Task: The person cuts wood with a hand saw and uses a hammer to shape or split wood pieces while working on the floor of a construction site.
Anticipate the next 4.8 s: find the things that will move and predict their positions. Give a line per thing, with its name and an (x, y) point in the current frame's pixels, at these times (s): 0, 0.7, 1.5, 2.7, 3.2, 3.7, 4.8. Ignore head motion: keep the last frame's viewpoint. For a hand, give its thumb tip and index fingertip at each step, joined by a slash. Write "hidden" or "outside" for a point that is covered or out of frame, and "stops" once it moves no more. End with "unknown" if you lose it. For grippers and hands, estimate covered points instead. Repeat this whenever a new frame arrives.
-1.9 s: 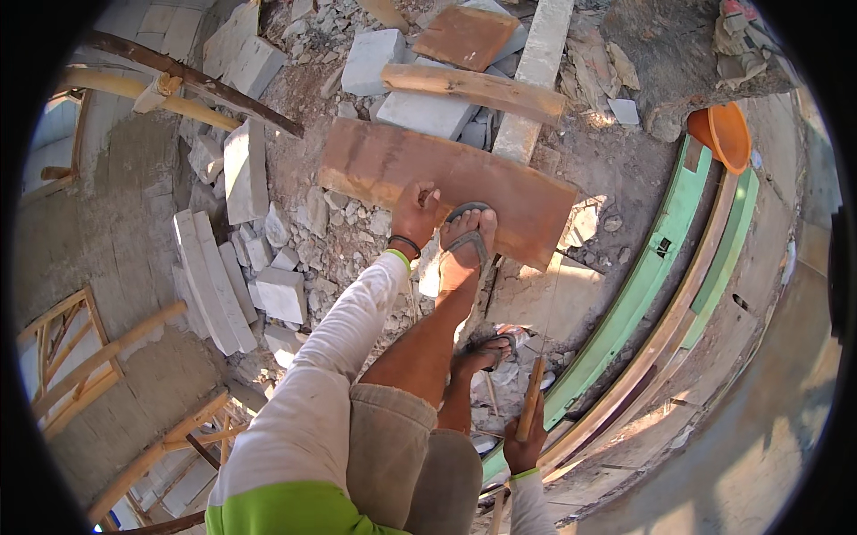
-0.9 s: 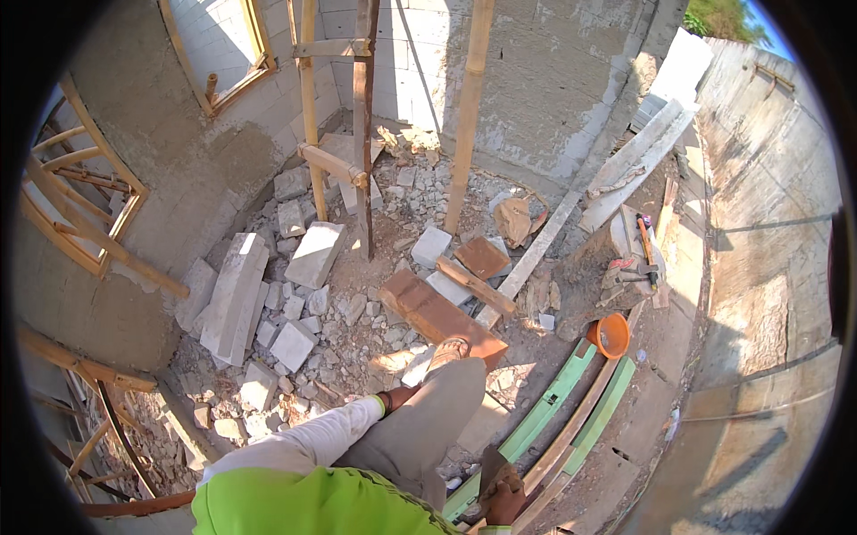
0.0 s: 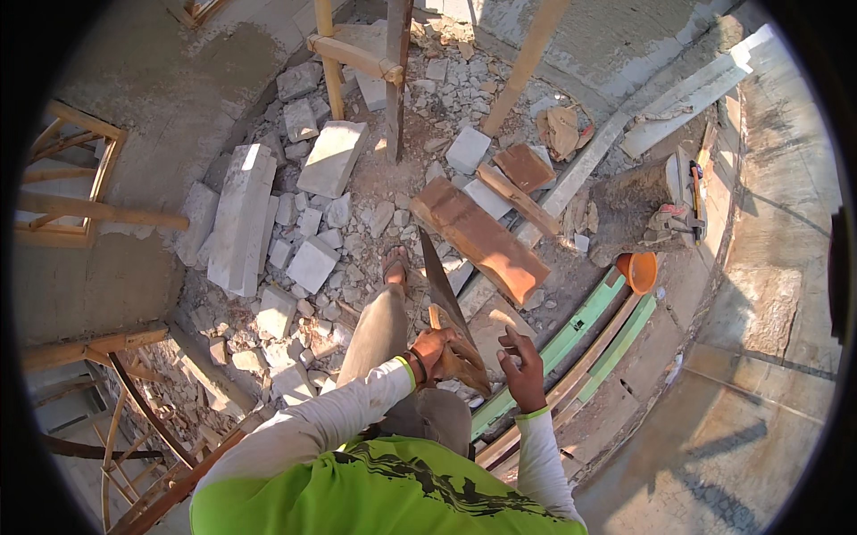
hand saw with wooden handle: (447, 310) (429, 228) (345, 251) (393, 242) (426, 258) (469, 273) (490, 188)
long reddish-brown plank: (479, 241) (481, 240) (436, 211) (368, 177) stops
left hand: (456, 333)/(459, 338) (434, 249)/(437, 252) (372, 260)/(371, 260) (407, 259)/(409, 258) (399, 251)/(411, 251) (468, 263)/(472, 265) (487, 201)/(489, 206)
right hand: (497, 354)/(509, 327) (536, 292)/(538, 294) (496, 268)/(504, 253) (487, 353)/(487, 351) (531, 478)/(529, 473) (509, 471)/(506, 467) (693, 255)/(692, 255)

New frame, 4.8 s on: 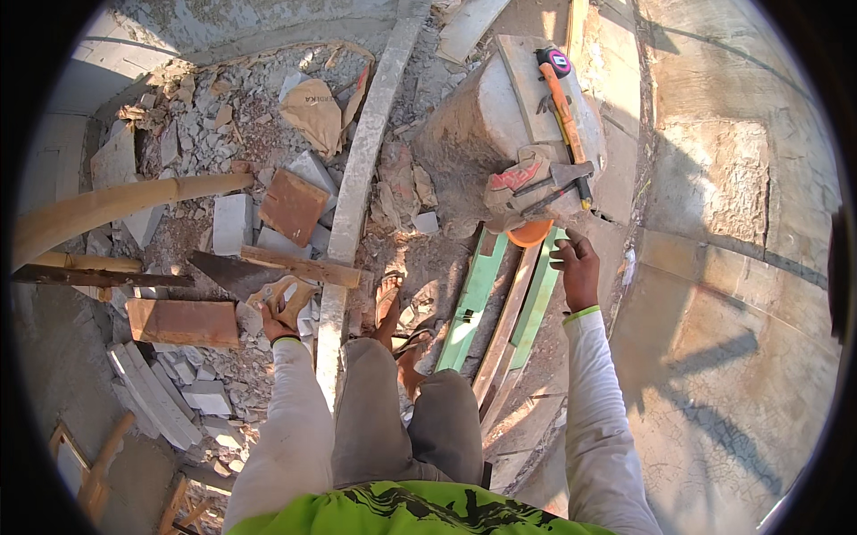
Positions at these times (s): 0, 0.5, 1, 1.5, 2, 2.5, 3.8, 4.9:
hand saw with wooden handle: (254, 281) (273, 276) (188, 374) stops
hatchet hammer with orange handle: (562, 114) (584, 117) (518, 271) (466, 317) (474, 332) (495, 382) (318, 416) (165, 359)
short wide brown board: (293, 206) (293, 206) (293, 206) (291, 202) (287, 197) (274, 283) (187, 401) (170, 381)
left hand: (259, 303)/(269, 295) (284, 300)/(284, 306) (305, 236)/(297, 239) (298, 224)/(295, 248) (292, 208)/(296, 212) (285, 311)/(288, 307) (199, 412)/(201, 405) (205, 414)/(209, 410)
right hand: (566, 240)/(568, 229) (592, 145)/(598, 135) (505, 278)/(506, 273) (467, 311)/(456, 307) (480, 337)/(480, 310) (493, 375)/(494, 371) (332, 428)/(332, 425) (168, 374)/(168, 366)

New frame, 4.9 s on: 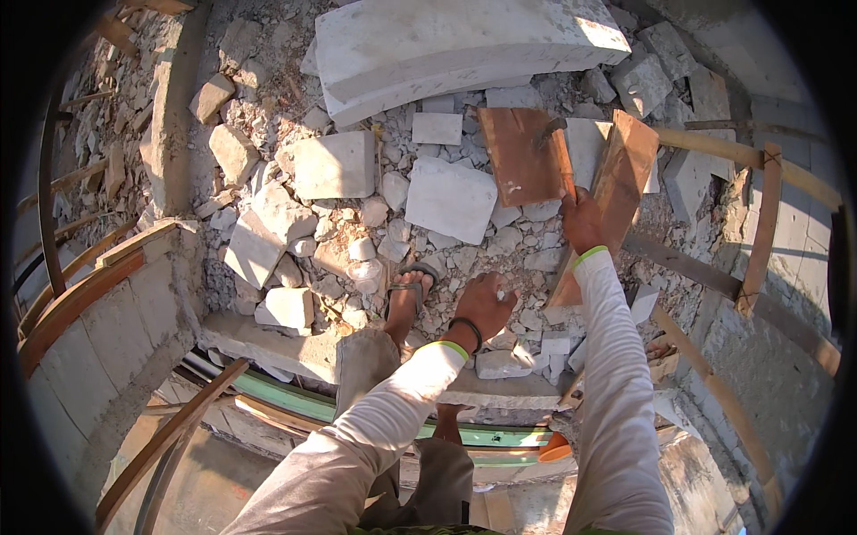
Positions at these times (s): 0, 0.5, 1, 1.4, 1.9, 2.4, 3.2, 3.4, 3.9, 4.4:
hatchet hammer with orange handle: (565, 171) (554, 187) (549, 242) (608, 156) (540, 181) (547, 243) (551, 296) (539, 279) (577, 277) (580, 203)
short wide brown board: (525, 155) (525, 155) (525, 155) (525, 155) (525, 155) (523, 207) (533, 250) (517, 224) (520, 155) (535, 134)
left hand: (512, 293)/(498, 280) (510, 314)/(497, 299) (511, 334)/(498, 318) (520, 328)/(507, 311) (507, 320)/(492, 301) (494, 293)/(467, 275) (499, 245)/(482, 260) (479, 211)/(456, 226) (485, 137)/(467, 160) (458, 229)/(444, 223)
right hand: (560, 187)/(566, 189) (555, 216)/(562, 216) (532, 270)/(533, 268) (591, 196)/(587, 202) (523, 214)/(532, 210) (527, 279)/(527, 282) (529, 343)/(528, 353) (530, 323)/(518, 341) (560, 306)/(553, 305) (572, 243)/(566, 249)

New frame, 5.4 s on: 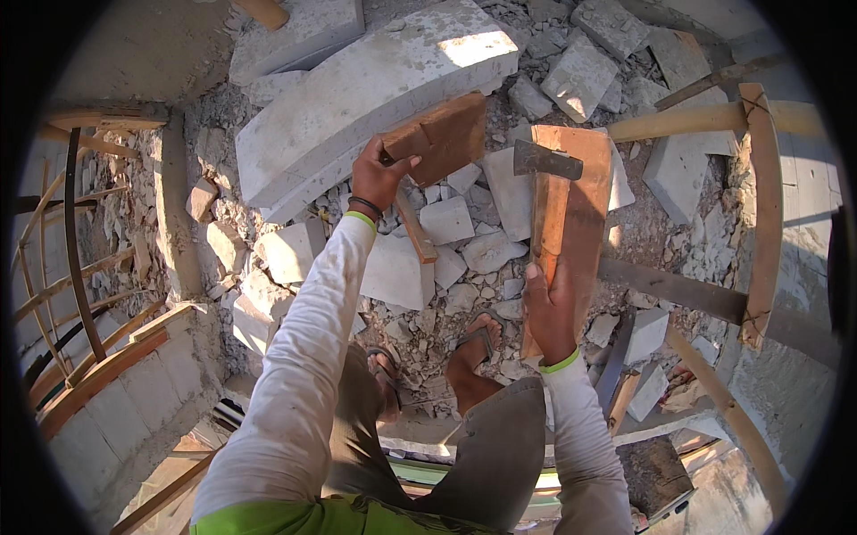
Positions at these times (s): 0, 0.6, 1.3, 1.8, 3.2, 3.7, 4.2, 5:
hatchet hammer with orange handle: (550, 221) (488, 158) (433, 184) (433, 177) (453, 192) (422, 196) (351, 198) (505, 189)
short wide brown board: (439, 139) (423, 136) (420, 147) (415, 145) (420, 140) (424, 141) (436, 134) (483, 125)
left hand: (416, 158)/(399, 138) (406, 156)/(394, 141) (400, 155)/(386, 137) (390, 155)/(380, 128) (387, 145)/(380, 129) (393, 148)/(383, 131) (397, 140)/(388, 125) (368, 155)/(354, 146)
right hand: (529, 273)/(533, 263) (499, 215)/(520, 203) (442, 211)/(457, 214) (439, 202)/(456, 205) (447, 210)/(458, 215) (427, 217)/(443, 220) (398, 206)/(419, 208) (507, 208)/(521, 213)

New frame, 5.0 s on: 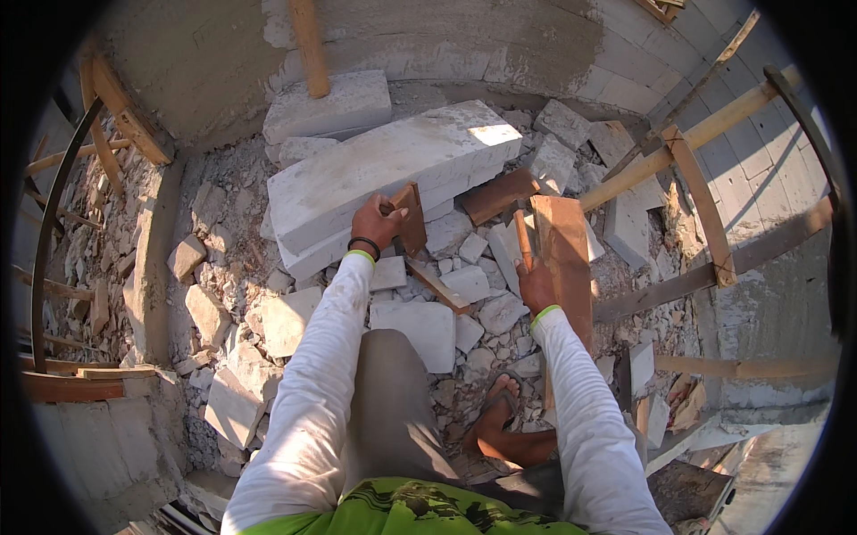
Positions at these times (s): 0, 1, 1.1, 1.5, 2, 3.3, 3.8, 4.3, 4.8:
hatchet hammer with orange handle: (522, 241) (574, 341) (567, 342) (571, 336) (576, 340) stops
short wide brown board: (497, 195) (508, 189) (497, 187) (510, 203) (564, 293) (536, 282) (485, 202) (494, 173) (496, 164)
left hand: (404, 214)/(389, 207) (499, 221)/(483, 186) (482, 220)/(471, 185) (494, 232)/(480, 212) (516, 264)/(522, 276) (462, 265)/(459, 247) (438, 213)/(424, 200) (446, 191)/(431, 179) (447, 192)/(432, 180)
right hand: (521, 261)/(530, 268) (568, 358)/(578, 355) (562, 358)/(572, 356) (567, 355)/(576, 353) (608, 269)/(610, 243) (574, 313)/(581, 277) (567, 316)/(570, 285) (545, 298)/(544, 264) (485, 201)/(481, 170)

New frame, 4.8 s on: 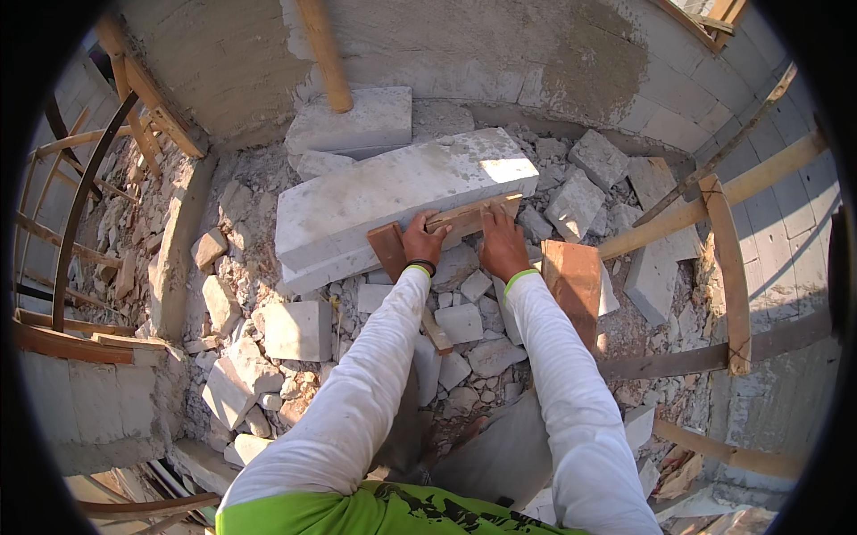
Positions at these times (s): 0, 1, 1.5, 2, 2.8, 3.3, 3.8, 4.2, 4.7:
short wide brown board: (471, 218) (488, 273) (520, 365) (480, 384) stops
narrow grooved brown wood piece: (390, 250) (390, 250) (390, 250) (410, 252) (406, 266) (421, 277) (443, 283) (491, 340) (497, 349)
left hand: (449, 227)/(435, 212) (452, 283)/(446, 272) (498, 332)/(502, 316) (399, 249)/(390, 255) (394, 256)/(415, 252) (420, 270)/(447, 280) (432, 270)/(449, 281) (489, 341)/(486, 340) (470, 374)/(461, 376)
right hand: (486, 241)/(486, 207) (553, 254)/(568, 233) (488, 421)/(507, 394) (403, 481)/(412, 448) (422, 458)/(429, 427) (419, 455)/(424, 419) (415, 462)/(422, 426) (404, 471)/(409, 434) (413, 480)/(414, 447)

